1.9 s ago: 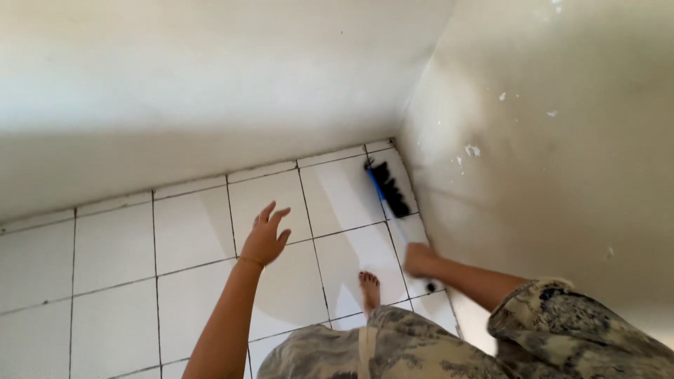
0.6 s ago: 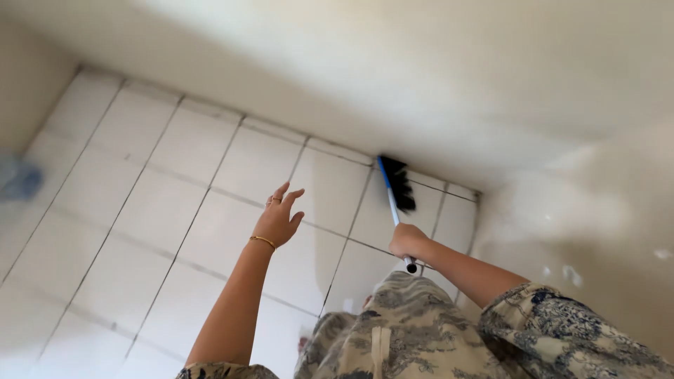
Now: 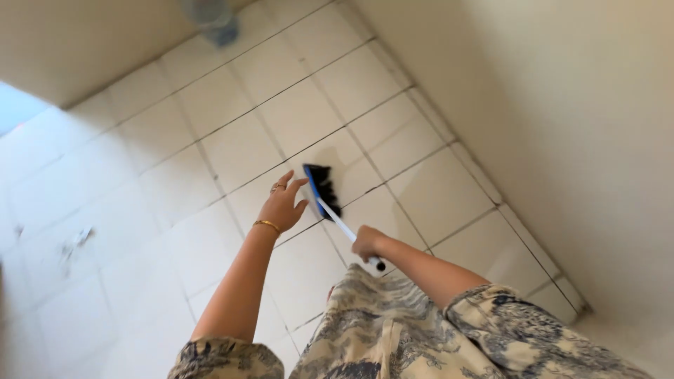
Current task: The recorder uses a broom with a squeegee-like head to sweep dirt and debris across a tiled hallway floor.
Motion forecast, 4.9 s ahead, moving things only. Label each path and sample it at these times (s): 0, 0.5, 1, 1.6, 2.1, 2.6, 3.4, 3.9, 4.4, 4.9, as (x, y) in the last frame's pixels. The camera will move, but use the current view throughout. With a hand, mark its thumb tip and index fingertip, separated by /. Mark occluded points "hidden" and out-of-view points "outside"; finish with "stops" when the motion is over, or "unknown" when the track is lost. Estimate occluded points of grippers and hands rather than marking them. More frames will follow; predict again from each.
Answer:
blue broom with black bristles and white handle: (330, 211) (361, 168) (423, 194) (267, 197) (285, 108) (407, 88) (189, 136) (328, 38) (326, 38) (197, 80)
left hand: (305, 203)/(306, 181) (249, 235)/(241, 214) (237, 239)/(223, 216) (225, 225)/(211, 208) (273, 154)/(262, 140) (252, 127)/(239, 112) (164, 142)/(151, 126) (195, 77)/(188, 60) (206, 60)/(198, 44) (188, 76)/(177, 64)
right hand: (365, 260)/(362, 254) (437, 204)/(447, 208) (444, 230)/(449, 227) (293, 219)/(296, 221) (357, 119)/(362, 125) (438, 108)/(441, 107) (254, 131)/(259, 136) (373, 62)/(374, 62) (354, 45)/(360, 45) (248, 83)/(250, 87)

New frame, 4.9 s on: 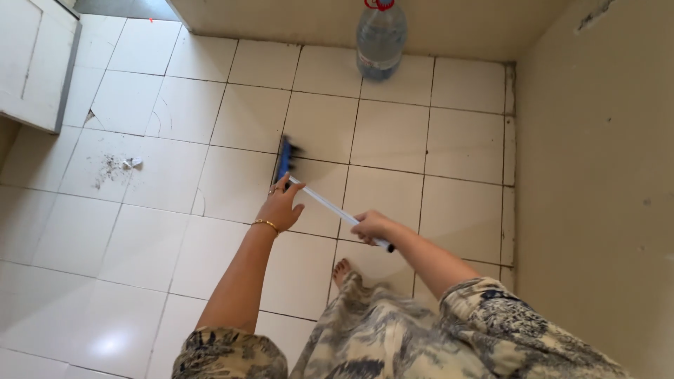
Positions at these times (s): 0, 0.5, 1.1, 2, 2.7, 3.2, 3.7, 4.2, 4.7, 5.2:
blue broom with black bristles and white handle: (312, 193) (437, 142) (524, 139) (347, 40) (572, 10) (541, 27) (456, 40) (315, 47) outside outside
left hand: (302, 208)/(303, 185) (356, 136)/(363, 115) (396, 107)/(400, 88) (376, 87)/(382, 59) (470, 4)/outside (448, 17)/(447, 1) (405, 26)/(402, 9) (351, 65)/(347, 43) outside outside
right hand: (352, 238)/(353, 238) (476, 206)/(476, 199) (527, 182)/(532, 182) (412, 64)/(404, 73) (598, 35)/(600, 40) (539, 61)/(542, 64) (483, 72)/(483, 74) (377, 63)/(382, 67) outside (411, 2)/outside

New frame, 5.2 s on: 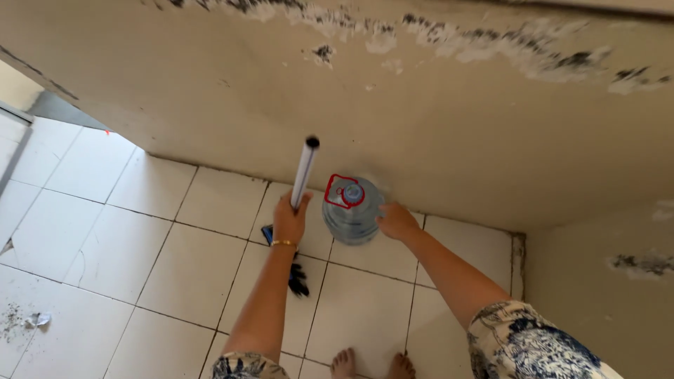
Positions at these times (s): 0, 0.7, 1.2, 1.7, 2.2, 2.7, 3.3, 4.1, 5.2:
blue broom with black bristles and white handle: (296, 202) (326, 172) (299, 213) (309, 215) (337, 229) (417, 239) (543, 233) (536, 253) outside
large clear water jug with red handle: (353, 210) (350, 216) (351, 214) (361, 202) (348, 209) (405, 226) (512, 276) (543, 273) (543, 273)
left hand: (310, 192)/(303, 195) (330, 173)/(326, 165) (331, 177)/(335, 168) (346, 185)/(345, 173) (385, 206)/(383, 197) (487, 228)/(486, 222) (622, 248)/(632, 237) (611, 272)/(626, 265) outside/(385, 338)
right hand: (377, 219)/(381, 207) (340, 195)/(332, 187) (330, 194)/(326, 180) (335, 175)/(330, 185) (368, 219)/(360, 203) (463, 261)/(466, 255) (560, 270)/(561, 265) (580, 258)/(560, 268) outside

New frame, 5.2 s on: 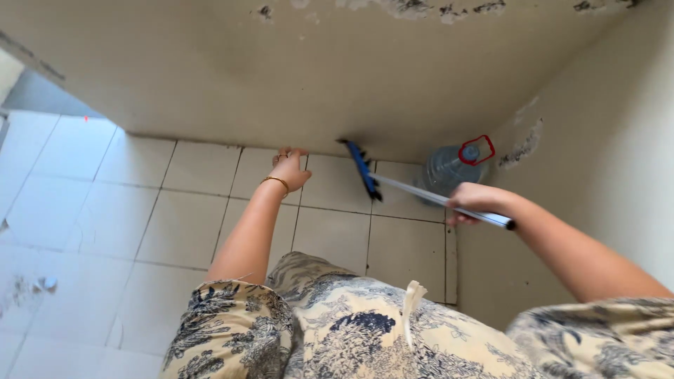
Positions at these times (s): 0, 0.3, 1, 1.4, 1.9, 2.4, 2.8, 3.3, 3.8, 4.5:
blue broom with black bristles and white handle: (395, 183) (430, 210) (239, 211) (248, 172) (340, 164) (222, 178) (161, 194) (187, 212) (105, 194) (272, 276)
left hand: (308, 177)/(304, 154) (278, 193)/(272, 172) (145, 236)/(131, 219) (155, 209)/(142, 196) (185, 156)/(176, 141) (125, 224)/(108, 213) (94, 294)/(78, 288) (51, 288)/(31, 285) (80, 276)/(60, 287) (205, 324)/(188, 349)
right hand: (449, 205)/(453, 218) (457, 222)/(462, 227) (255, 220)/(263, 222) (301, 167)/(308, 172) (350, 177)/(356, 177) (242, 197)/(244, 192) (213, 184)/(220, 186) (211, 209)/(209, 210) (137, 175)/(150, 175) (255, 251)/(259, 254)

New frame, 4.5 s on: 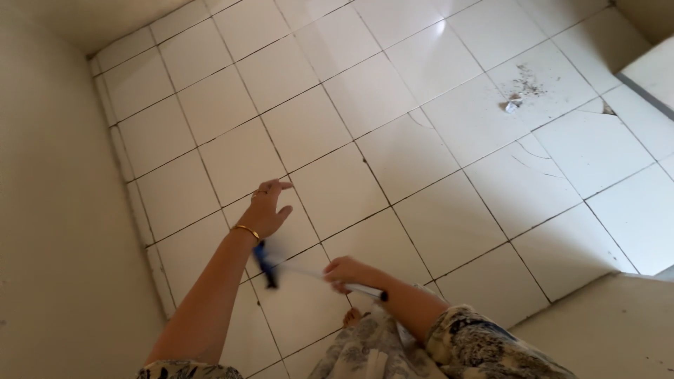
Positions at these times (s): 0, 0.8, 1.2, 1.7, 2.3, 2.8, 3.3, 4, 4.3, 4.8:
blue broom with black bristles and white handle: (295, 268) (480, 215) (315, 253) (491, 215) (611, 225) (598, 262) (647, 206) (468, 60) (522, 54) (668, 87)
left hand: (289, 211)/(289, 187) (337, 194)/(344, 169) (350, 186)/(357, 164) (456, 171)/(461, 155) (579, 176)/(588, 163) (646, 211)/(657, 203) (582, 136)/(598, 126) (504, 27)/(509, 20) (542, 39)/(548, 34) (670, 40)/outside
right hand: (325, 278)/(326, 275) (493, 252)/(497, 247) (355, 273)/(353, 265) (532, 258)/(528, 254) (623, 279)/(623, 274) (619, 324)/(617, 318) (645, 255)/(649, 252) (490, 77)/(486, 80) (542, 80)/(537, 85) outside/(672, 125)

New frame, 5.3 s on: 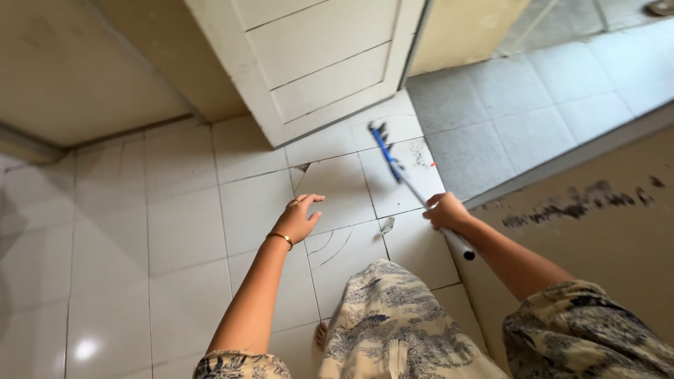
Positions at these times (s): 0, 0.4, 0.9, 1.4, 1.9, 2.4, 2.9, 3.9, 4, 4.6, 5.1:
blue broom with black bristles and white handle: (408, 183) (285, 263) (402, 224) (428, 187) (457, 177) (422, 146) (464, 124) (452, 147) (447, 148) (379, 215) (461, 170)
left hand: (320, 214)/(322, 200) (290, 237)/(294, 222) (320, 220)/(323, 206) (382, 192)/(389, 180) (387, 186)/(392, 174) (386, 174)/(389, 165) (383, 175)/(387, 165) (384, 155)/(389, 145) (382, 158)/(387, 147) (370, 169)/(375, 159) (336, 189)/(340, 177)
right hand: (426, 213)/(430, 205) (323, 274)/(321, 271) (443, 255)/(442, 247) (473, 228)/(472, 223) (473, 203)/(472, 202) (450, 170)/(450, 170) (473, 167)/(475, 163) (455, 188)/(459, 182) (458, 186)/(462, 178) (422, 245)/(422, 242) (479, 216)/(483, 207)

